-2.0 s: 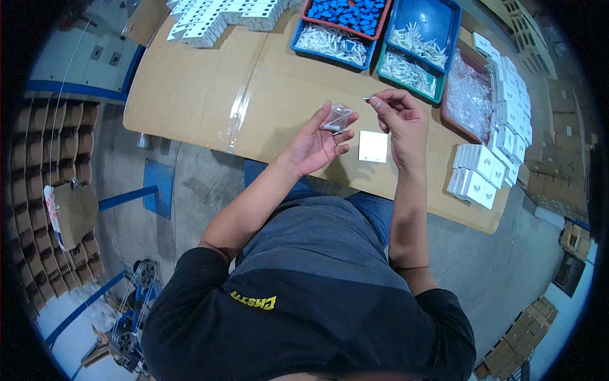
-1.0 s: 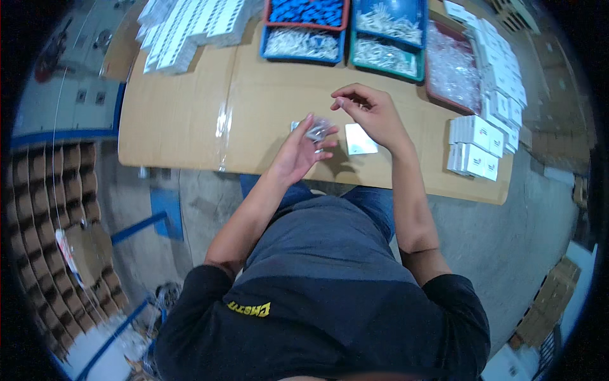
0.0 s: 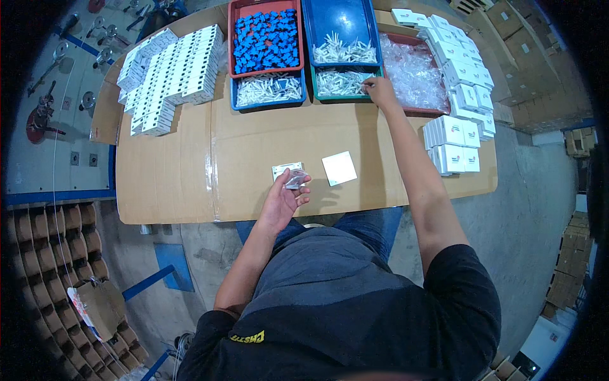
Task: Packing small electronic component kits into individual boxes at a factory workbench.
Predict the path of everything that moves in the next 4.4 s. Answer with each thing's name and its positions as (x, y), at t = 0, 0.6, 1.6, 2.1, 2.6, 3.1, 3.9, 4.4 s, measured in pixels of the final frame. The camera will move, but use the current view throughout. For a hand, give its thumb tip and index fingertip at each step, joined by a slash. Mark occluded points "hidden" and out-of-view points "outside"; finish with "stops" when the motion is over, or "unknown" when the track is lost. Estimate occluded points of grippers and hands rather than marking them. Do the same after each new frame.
small clear plastic bag: (296, 179) (294, 176) (302, 167) (300, 167) (298, 161) (302, 161) (297, 176) (293, 177)
small white pin: hidden (357, 93) (303, 159) (300, 160) (297, 160) hidden hidden hidden
left hand: (283, 170)/(300, 170) (280, 166)/(300, 164) (288, 159)/(311, 157) (286, 157)/(309, 151) (280, 152)/(312, 150) (283, 152)/(317, 151) (285, 161)/(306, 163) (286, 169)/(301, 164)
right hand: (364, 89)/(364, 84) (358, 95)/(356, 92) (310, 158)/(306, 153) (300, 151)/(298, 155) (303, 154)/(299, 155) (305, 148)/(297, 153) (307, 167)/(303, 167) (353, 63)/(351, 60)

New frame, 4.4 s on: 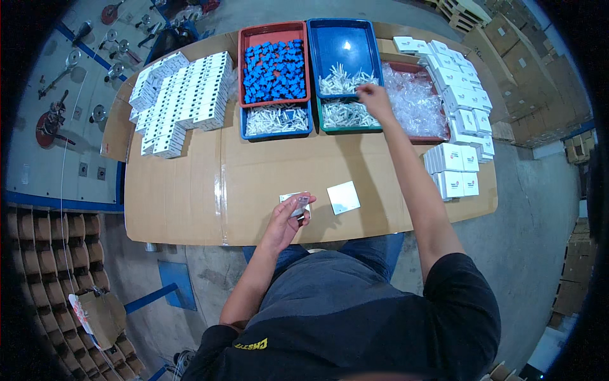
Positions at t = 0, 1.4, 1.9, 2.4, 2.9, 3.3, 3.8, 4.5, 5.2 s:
small clear plastic bag: (300, 207) (298, 193) (303, 189) (303, 192) (309, 191) (298, 189) (300, 190) (306, 192) (307, 193)
thin white stick: hidden (378, 94) (323, 173) (305, 184) hidden hidden hidden hidden hidden
left hand: (293, 199)/(308, 194) (282, 183)/(304, 176) (287, 179)/(315, 171) (292, 183)/(313, 173) (306, 187)/(317, 184) (295, 187)/(300, 185) (295, 188)/(300, 184) (300, 189)/(305, 183) (303, 190)/(307, 185)
right hand: (356, 94)/(354, 91) (378, 95)/(376, 92) (337, 169)/(337, 161) (314, 185)/(312, 177) (318, 191)/(321, 182) (315, 179)/(316, 174) (312, 186)/(309, 181) stops

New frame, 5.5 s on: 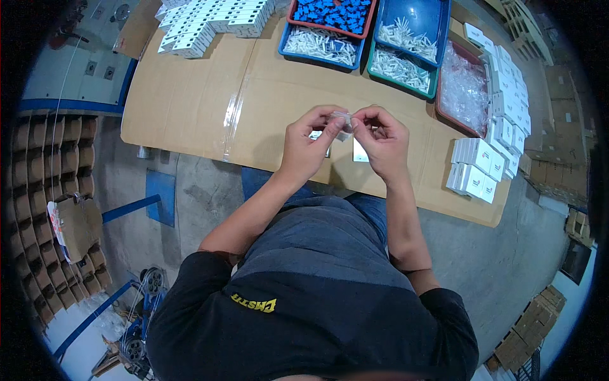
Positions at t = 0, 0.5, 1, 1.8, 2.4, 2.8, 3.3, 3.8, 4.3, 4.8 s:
small clear plastic bag: (344, 125) (340, 129) (339, 127) (338, 130) (319, 164) (316, 141) stops
square white electronic module: (318, 139) (318, 139) (318, 139) (318, 139) (318, 139) (318, 139) (308, 137) (310, 133) (309, 136) (303, 141)
left hand: (341, 121)/(344, 115) (336, 119)/(337, 113) (335, 117)/(336, 112) (336, 125)/(336, 119) (314, 159)/(317, 160) (311, 145)/(310, 137) (308, 142)/(311, 137) (306, 138)/(307, 133) (305, 144)/(306, 136) (306, 148)/(308, 138)
right hand: (351, 122)/(352, 119) (351, 125)/(352, 121) (346, 125)/(348, 121) (343, 127)/(344, 124) (331, 166)/(328, 162) (327, 148)/(326, 143) (326, 146)/(326, 141) stops

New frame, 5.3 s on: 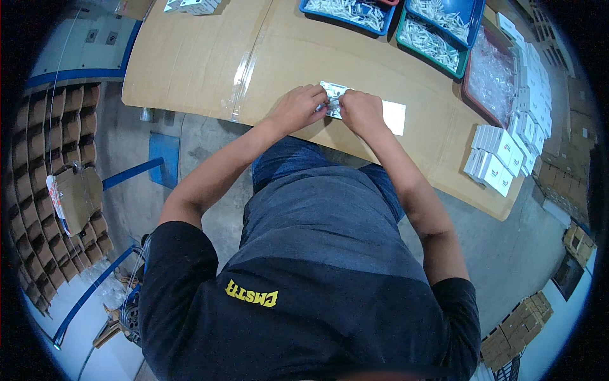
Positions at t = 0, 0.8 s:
left hand: (325, 110)/(324, 102) (334, 119)/(325, 81)
right hand: (345, 107)/(346, 106) (358, 114)/(356, 106)

